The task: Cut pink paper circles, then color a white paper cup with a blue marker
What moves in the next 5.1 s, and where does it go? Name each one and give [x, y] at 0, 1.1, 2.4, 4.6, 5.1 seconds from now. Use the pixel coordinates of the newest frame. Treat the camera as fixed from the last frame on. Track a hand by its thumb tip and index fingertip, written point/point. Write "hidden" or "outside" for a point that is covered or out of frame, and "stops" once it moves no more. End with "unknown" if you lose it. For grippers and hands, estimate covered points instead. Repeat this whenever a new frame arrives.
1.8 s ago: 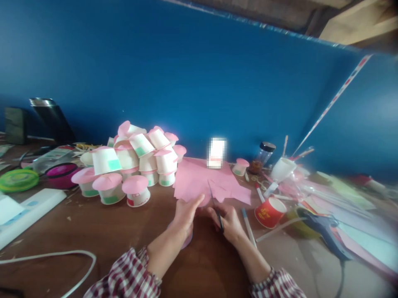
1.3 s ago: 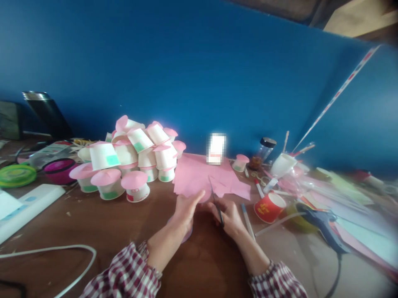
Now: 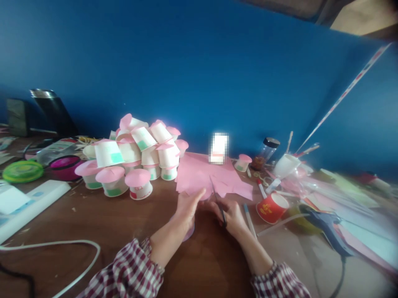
dark-handled scissors: [218, 201] [218, 201] [218, 201] hidden [231, 191]

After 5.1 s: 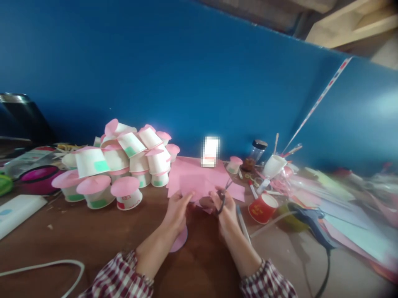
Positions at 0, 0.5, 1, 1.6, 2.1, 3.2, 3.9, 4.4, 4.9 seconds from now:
dark-handled scissors: [223, 195] [220, 197] [221, 196] [204, 204] stops
left hand: [197, 191]/[194, 190] [200, 193]/[199, 194] [205, 196]/[203, 196] [192, 186]/[189, 187] [195, 189]/[193, 190] [198, 191]/[197, 196] stops
right hand: [213, 193]/[215, 187] [208, 199]/[213, 195] [209, 198]/[214, 197] [196, 210]/[197, 204] [197, 208]/[196, 206] [196, 207]/[197, 209] stops

